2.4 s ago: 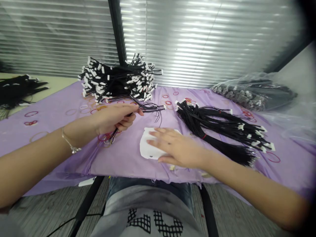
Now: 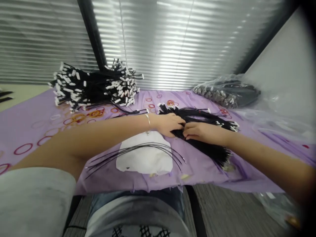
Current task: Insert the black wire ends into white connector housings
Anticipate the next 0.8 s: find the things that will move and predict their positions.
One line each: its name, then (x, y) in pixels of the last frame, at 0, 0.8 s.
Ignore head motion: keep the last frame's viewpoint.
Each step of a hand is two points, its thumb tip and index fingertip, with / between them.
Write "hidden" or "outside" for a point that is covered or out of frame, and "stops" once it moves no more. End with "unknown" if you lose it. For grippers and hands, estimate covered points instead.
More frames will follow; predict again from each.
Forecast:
left hand: (176, 137)/(182, 131) (183, 130)/(184, 129)
right hand: (187, 138)/(185, 140) (205, 146)/(212, 146)

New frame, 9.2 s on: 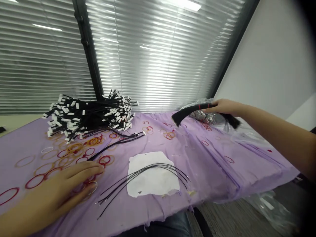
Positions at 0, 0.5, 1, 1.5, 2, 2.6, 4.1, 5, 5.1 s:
thick banded black wire bundle: (205, 107) (210, 108) (196, 134) (169, 159) (161, 205) (162, 196) (156, 212) (162, 204) (168, 208)
right hand: (204, 110)/(209, 110) (208, 111)/(218, 112) (188, 139)/(193, 133) (168, 176)/(163, 166) (177, 230)/(168, 217) (166, 214)/(160, 210) outside (208, 229)/(219, 230) outside

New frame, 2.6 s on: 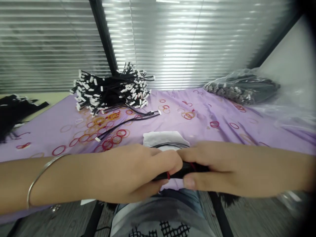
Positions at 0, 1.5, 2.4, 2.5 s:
thick banded black wire bundle: (180, 171) (173, 184) (178, 177) (185, 182)
left hand: (161, 180)/(168, 182) (162, 230)/(146, 189) unknown
right hand: (185, 190)/(176, 183) (196, 234)/(172, 204) (232, 209)/(244, 212) (234, 220)/(234, 217)

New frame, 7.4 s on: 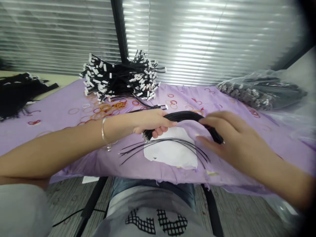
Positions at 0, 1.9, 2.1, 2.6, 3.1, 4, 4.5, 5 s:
few loose black wires: (165, 140) (165, 140) (165, 140) (165, 140) (165, 140) (125, 157) (165, 138) (217, 112)
thick banded black wire bundle: (188, 117) (192, 139) stops
black cable with white connectors: hidden (136, 111) (132, 112) (140, 94) (176, 85) (158, 113) (160, 111) (185, 112)
left hand: (183, 126)/(170, 123) (106, 128)/(108, 123) (103, 123)/(105, 119) (96, 96)/(88, 91) (152, 96)/(152, 99) (145, 111)/(145, 111) (145, 111)/(145, 111) (160, 122)/(162, 119)
right hand: (200, 136)/(198, 121) (205, 137)/(200, 133) (200, 133)/(196, 127) (172, 96)/(159, 94) (201, 91)/(203, 88) (132, 157)/(137, 159) unknown

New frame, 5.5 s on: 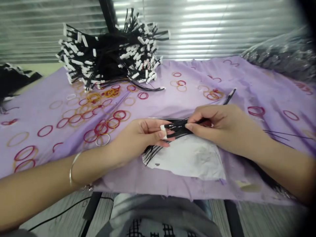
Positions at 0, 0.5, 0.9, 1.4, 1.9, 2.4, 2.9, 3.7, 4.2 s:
few loose black wires: (222, 126) (224, 129) (225, 132) (225, 131) (225, 129) (222, 131) (227, 130) (227, 127) (233, 131)
black cable with white connectors: (200, 122) (204, 124) (204, 128) (203, 129) (201, 129) (201, 129) (202, 129) (203, 127) (204, 123)
left hand: (171, 134)/(177, 128) (173, 138)/(179, 130) (174, 137)/(179, 130) (173, 137)/(179, 132) (172, 139)/(179, 132) (171, 140)/(177, 131) (171, 141)/(174, 130) (175, 140)/(166, 130) (169, 133)/(166, 128)
right hand: (189, 128)/(189, 131) (192, 131)/(191, 132) (192, 136)/(193, 140) (191, 134)/(192, 140) (190, 135)/(193, 142) (187, 135)/(185, 137) (182, 135)/(180, 136) (172, 134)/(167, 135) (176, 127)/(173, 130)

